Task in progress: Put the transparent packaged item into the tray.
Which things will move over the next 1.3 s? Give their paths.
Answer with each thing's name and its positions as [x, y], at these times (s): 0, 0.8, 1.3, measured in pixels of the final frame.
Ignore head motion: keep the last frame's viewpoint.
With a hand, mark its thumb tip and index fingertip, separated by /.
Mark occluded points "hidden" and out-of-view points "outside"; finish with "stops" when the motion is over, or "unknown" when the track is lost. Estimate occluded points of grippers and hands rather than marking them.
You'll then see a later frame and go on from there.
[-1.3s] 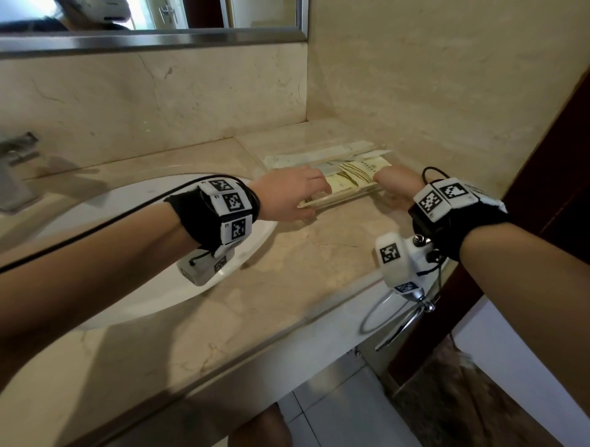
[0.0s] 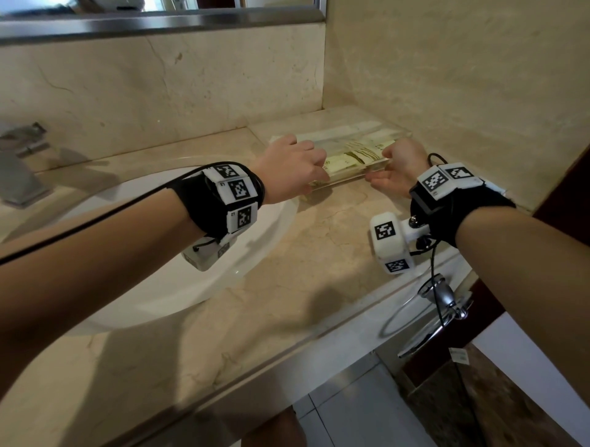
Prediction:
clear tray with yellow toiletry packets: [348, 159] [337, 151] [332, 146]
left hand: [290, 202]/[309, 191] [302, 174]/[306, 176] [291, 161]/[306, 146]
right hand: [386, 159]/[378, 157] [371, 148]/[361, 148] [362, 137]/[359, 137]

